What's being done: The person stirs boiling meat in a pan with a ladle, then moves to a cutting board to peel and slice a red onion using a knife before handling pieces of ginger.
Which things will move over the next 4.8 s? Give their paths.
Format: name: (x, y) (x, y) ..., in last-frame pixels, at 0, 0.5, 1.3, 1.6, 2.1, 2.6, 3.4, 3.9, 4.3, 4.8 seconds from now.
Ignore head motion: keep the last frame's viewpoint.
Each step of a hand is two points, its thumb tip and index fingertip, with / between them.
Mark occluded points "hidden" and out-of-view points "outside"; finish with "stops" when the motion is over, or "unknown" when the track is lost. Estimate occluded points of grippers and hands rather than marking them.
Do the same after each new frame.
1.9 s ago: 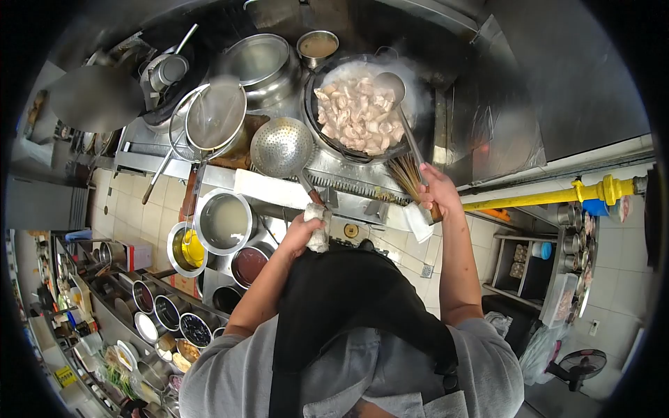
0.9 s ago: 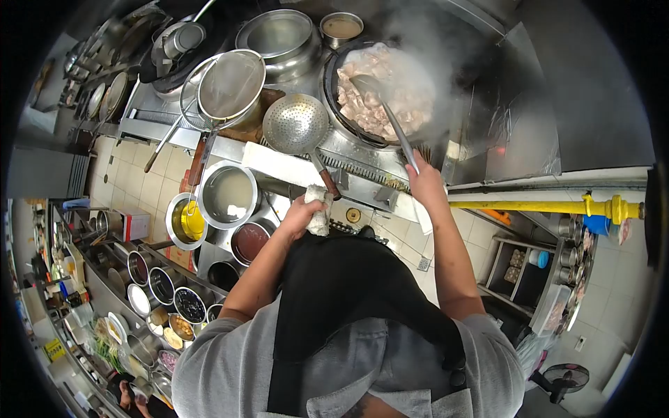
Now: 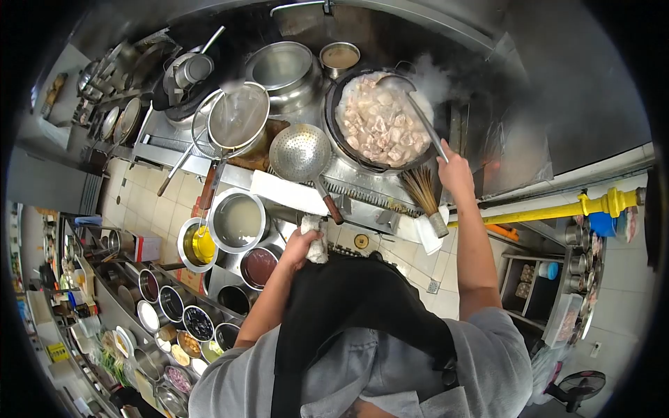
long steel ladle: (418, 113) (399, 110) (419, 150) (436, 137) (411, 136) (422, 139) (415, 136) (406, 138) (392, 160) (388, 161)
white cloth: (314, 238) (325, 237) (327, 229) (327, 230) (326, 236) (329, 231) (331, 237) (343, 228) (335, 228) (341, 232)
left hand: (319, 233)/(321, 227) (330, 233)/(332, 228) (332, 223)/(335, 218) (333, 225)/(336, 218) (332, 231)/(335, 226) (334, 227)/(337, 222) (335, 235)/(338, 228) (350, 224)/(350, 215) (340, 226)/(343, 217) (346, 229)/(348, 221)
right hand: (442, 159)/(443, 141) (427, 150)/(421, 133) (443, 190)/(443, 173) (451, 186)/(456, 172) (420, 155)/(414, 159) (436, 168)/(428, 169) (427, 185)/(433, 171) (421, 188)/(426, 175) (415, 209)/(418, 193) (411, 211)/(414, 197)

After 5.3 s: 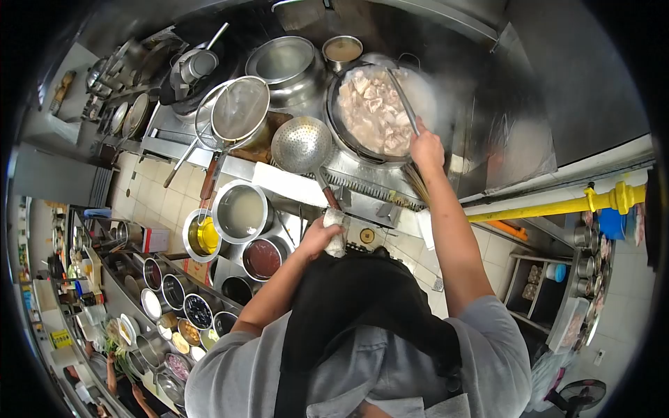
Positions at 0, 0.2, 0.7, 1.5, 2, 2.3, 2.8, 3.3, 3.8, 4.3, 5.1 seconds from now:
long steel ladle: (401, 96) (389, 106) (459, 141) (420, 162) (445, 133) (413, 131) (406, 117) (402, 139) (417, 106) (415, 116) (302, 182)
white cloth: (336, 232) (344, 227) (368, 171) (369, 161) (326, 202) (318, 210) (320, 213) (305, 223) (306, 239) (320, 277) (296, 353)
left hand: (342, 228)/(343, 220) (350, 224)/(350, 215) (363, 156)/(373, 160) (368, 152)/(360, 157) (331, 191)/(333, 190) (322, 203)/(323, 198) (323, 208)/(328, 203) (308, 220)/(313, 212) (310, 234)/(313, 224) (319, 273)/(319, 264) (297, 352)/(289, 348)
right hand: (417, 138)/(418, 121) (416, 147)/(413, 128) (493, 194)/(492, 170) (451, 214)/(451, 193) (444, 179)/(453, 171) (413, 152)/(407, 156) (412, 166)/(416, 162) (425, 190)/(430, 166) (432, 151)/(438, 137) (429, 166)/(433, 144) (302, 207)/(307, 197)

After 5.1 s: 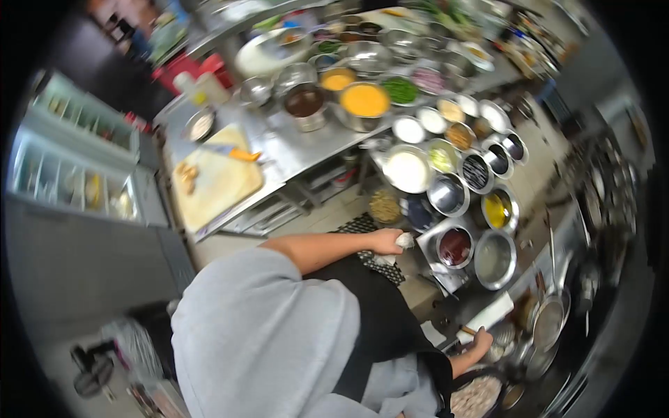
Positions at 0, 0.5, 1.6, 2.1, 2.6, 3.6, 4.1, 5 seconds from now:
white cloth: (397, 247) hidden hidden (336, 186) (306, 149) stops
orange-handled knife: (231, 152) (231, 152) (231, 152) (231, 152) (231, 152) (225, 151) (238, 166) (240, 200)
red onion: hidden (181, 133) (181, 133) (181, 133) (181, 133) (174, 140) (208, 188) (216, 187)
left hand: (400, 252)/(401, 239) (335, 232)/(334, 225) (326, 231)/(327, 223) (325, 182)/(325, 178) (283, 143)/(272, 139) (176, 143)/(173, 138) (212, 193)/(206, 181) (217, 186)/(215, 182)
right hand: (475, 327)/(475, 332) (237, 171)/(239, 167) (219, 162)/(225, 168) (309, 192)/(304, 197) (322, 254)/(326, 260) (218, 162)/(221, 152) (236, 179)/(240, 169) (240, 210)/(246, 210)

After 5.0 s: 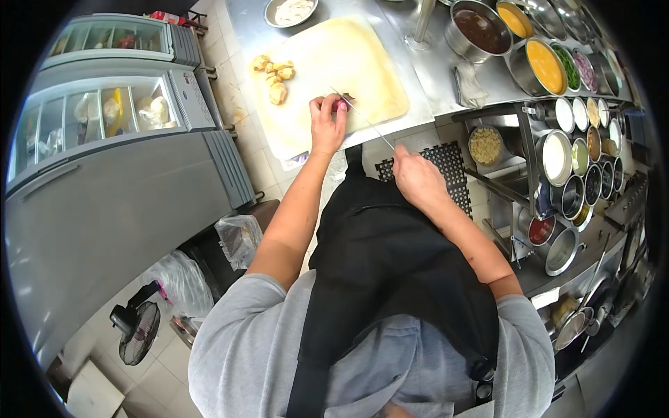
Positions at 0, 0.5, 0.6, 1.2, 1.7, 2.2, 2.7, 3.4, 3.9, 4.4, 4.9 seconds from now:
orange-handled knife: (374, 129) (362, 114) (356, 113) (361, 104) (366, 128) (373, 124) (365, 116) (371, 102) (365, 138) (362, 133) (361, 113)
red onion: (340, 106) (338, 104) (334, 102) (324, 112) (331, 102) (335, 97) (334, 97) (320, 100) (323, 108) (323, 107) (316, 114)
left hand: (343, 105)/(339, 97) (342, 105)/(338, 97) (338, 104)/(334, 97) (318, 117)/(309, 108) (334, 107)/(327, 97) (338, 101)/(334, 93) (336, 101)/(332, 92) (330, 107)/(322, 95) (326, 109)/(321, 102) (327, 110)/(322, 103) (311, 118)/(304, 107)
right hand: (399, 161)/(404, 159) (388, 141)/(387, 137) (381, 136)/(379, 133) (378, 126)/(382, 127) (396, 161)/(395, 153) (401, 153)/(401, 148) (386, 141)/(387, 137) (393, 135)/(392, 129) (393, 166)/(393, 161) (389, 158)/(388, 152) (383, 137)/(382, 133)

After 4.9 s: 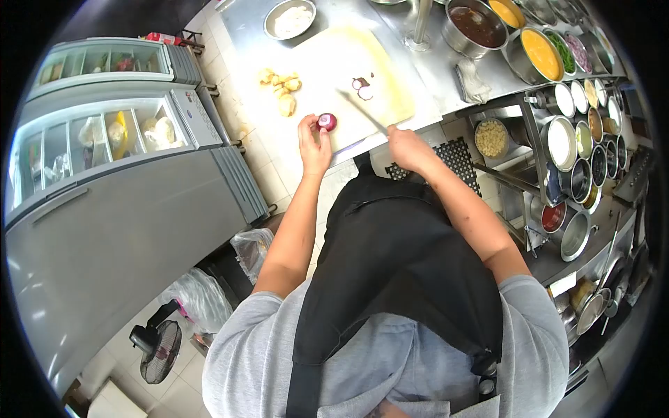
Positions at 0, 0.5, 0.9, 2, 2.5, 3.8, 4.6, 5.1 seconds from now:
orange-handled knife: (371, 118) (389, 116) (414, 116) (297, 62) (320, 58) (380, 93) (361, 91) (361, 81)
red onion: (327, 122) (326, 125) (323, 126) (292, 106) (318, 101) (378, 147) (367, 142) (349, 135)
onion end slice: (366, 93) (350, 93) (356, 83) hidden hidden hidden hidden hidden
left hand: (323, 128)/(315, 117) (337, 130)/(317, 108) (379, 109)/(370, 82) (275, 110)/(298, 93) (318, 114)/(322, 91) (390, 168)/(379, 130) (378, 159)/(366, 125) (367, 153)/(347, 112)
right hand: (396, 140)/(393, 137) (405, 140)/(404, 116) (437, 149)/(433, 123) (317, 110)/(316, 116) (337, 112)/(328, 97) (408, 153)/(420, 145) (394, 148)/(399, 138) (383, 140)/(378, 125)

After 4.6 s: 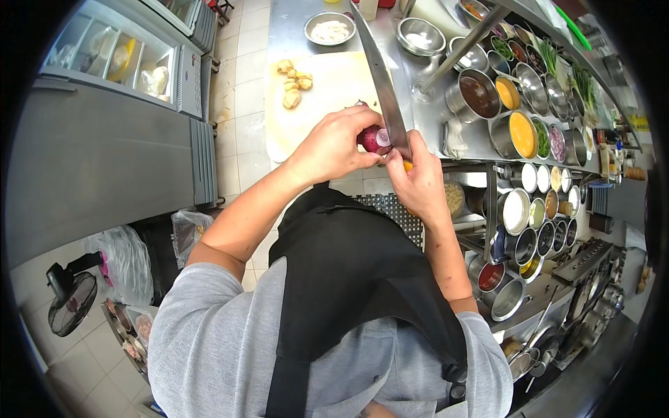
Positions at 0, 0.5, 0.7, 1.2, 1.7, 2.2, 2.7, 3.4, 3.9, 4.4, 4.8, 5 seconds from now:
orange-handled knife: (388, 100) (393, 92) (375, 92) (392, 89) (374, 84) (330, 97) (333, 79) (337, 82) (353, 91) stops
red onion: (376, 139) (366, 127) (362, 125) (369, 125) (354, 107) (341, 109) (336, 95) (347, 96) (355, 110) stops
left hand: (378, 157)/(379, 127) (374, 148)/(370, 111) (373, 146)/(367, 110) (375, 144)/(372, 112) (360, 123)/(356, 97) (345, 120)/(339, 100) (342, 105)/(337, 89) (347, 105)/(349, 92) (360, 117)/(355, 104) stops
right hand: (395, 152)/(401, 146) (389, 143)/(390, 129) (387, 145)/(385, 124) (395, 139)/(393, 123) (380, 126)/(377, 106) (355, 121)/(356, 106) (348, 105)/(353, 91) (357, 109)/(360, 93) (370, 112)/(366, 103) (379, 113)/(366, 110) stops

